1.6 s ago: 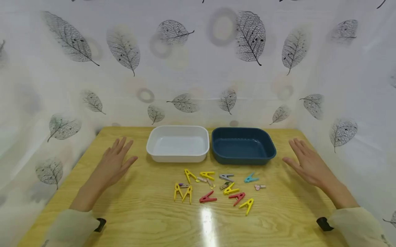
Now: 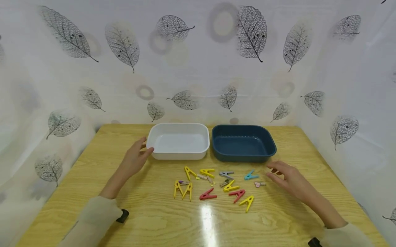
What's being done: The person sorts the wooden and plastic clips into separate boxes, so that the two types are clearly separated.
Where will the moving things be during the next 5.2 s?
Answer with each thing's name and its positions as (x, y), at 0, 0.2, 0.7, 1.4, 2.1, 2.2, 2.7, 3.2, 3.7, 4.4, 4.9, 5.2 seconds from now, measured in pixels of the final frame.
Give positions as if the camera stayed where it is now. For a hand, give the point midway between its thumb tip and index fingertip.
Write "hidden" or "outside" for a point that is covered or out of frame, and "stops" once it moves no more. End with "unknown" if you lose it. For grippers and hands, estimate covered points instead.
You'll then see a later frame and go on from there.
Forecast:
light blue plastic clothespin: (251, 176) (251, 176) (251, 176) (250, 175) (248, 174) (248, 174) (243, 171) (235, 165) (229, 154) (217, 141) (208, 134) (205, 132)
right hand: (266, 171) (263, 174) (256, 173) (252, 173) (251, 174) (251, 174) (246, 173) (240, 167) (234, 156) (221, 142) (211, 137) (208, 134)

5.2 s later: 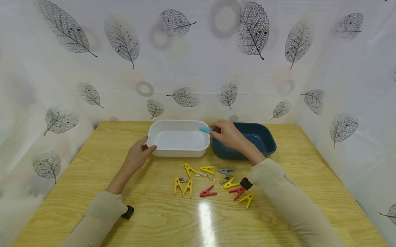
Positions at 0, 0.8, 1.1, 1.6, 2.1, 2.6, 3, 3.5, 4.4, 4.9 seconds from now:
light blue plastic clothespin: (206, 130) (198, 127) (196, 127) (194, 127) (192, 139) stops
right hand: (208, 131) (199, 129) (197, 128) (195, 128) (195, 129) (202, 131) (210, 137) (224, 149) (243, 168) (250, 179)

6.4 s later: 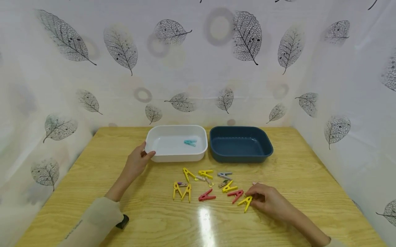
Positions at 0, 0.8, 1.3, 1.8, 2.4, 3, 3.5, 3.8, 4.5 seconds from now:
yellow plastic clothespin: (247, 202) (247, 202) (247, 195) (241, 185) (236, 175) (231, 166) (226, 160) (222, 156) (212, 145)
right hand: (248, 200) (247, 202) (248, 197) (243, 188) (237, 178) (233, 169) (228, 163) (224, 159) (213, 148)

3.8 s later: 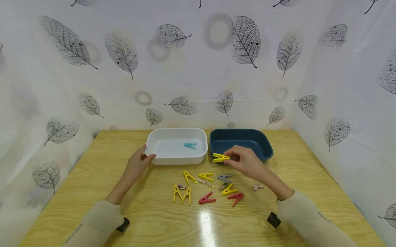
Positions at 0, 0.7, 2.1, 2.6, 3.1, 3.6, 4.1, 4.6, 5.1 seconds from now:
yellow plastic clothespin: (222, 158) (211, 148) (194, 136) (187, 134) (182, 134) (178, 136) (178, 147) stops
right hand: (224, 161) (212, 150) (194, 138) (188, 135) (183, 136) (179, 138) (178, 138) (187, 139) (197, 146)

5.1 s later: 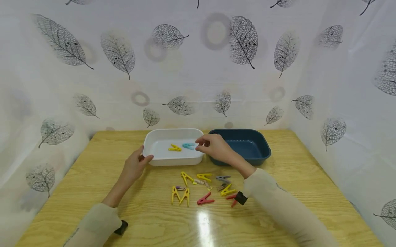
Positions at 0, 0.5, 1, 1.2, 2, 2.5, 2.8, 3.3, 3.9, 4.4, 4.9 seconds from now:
right hand: (195, 147) (207, 157) (220, 170) (225, 173) (236, 183) (242, 188) (242, 192) (238, 197) stops

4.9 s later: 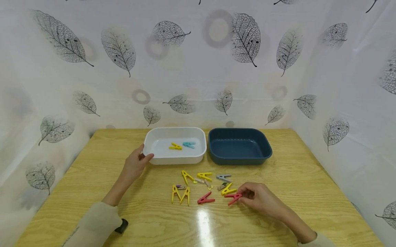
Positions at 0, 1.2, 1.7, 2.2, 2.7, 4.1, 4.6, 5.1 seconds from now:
red plastic clothespin: (235, 198) (223, 175) (220, 164) (212, 153) (202, 147) (170, 141) (166, 142) (166, 153)
right hand: (237, 199) (227, 178) (224, 167) (215, 156) (204, 149) (172, 142) (169, 143) (168, 145)

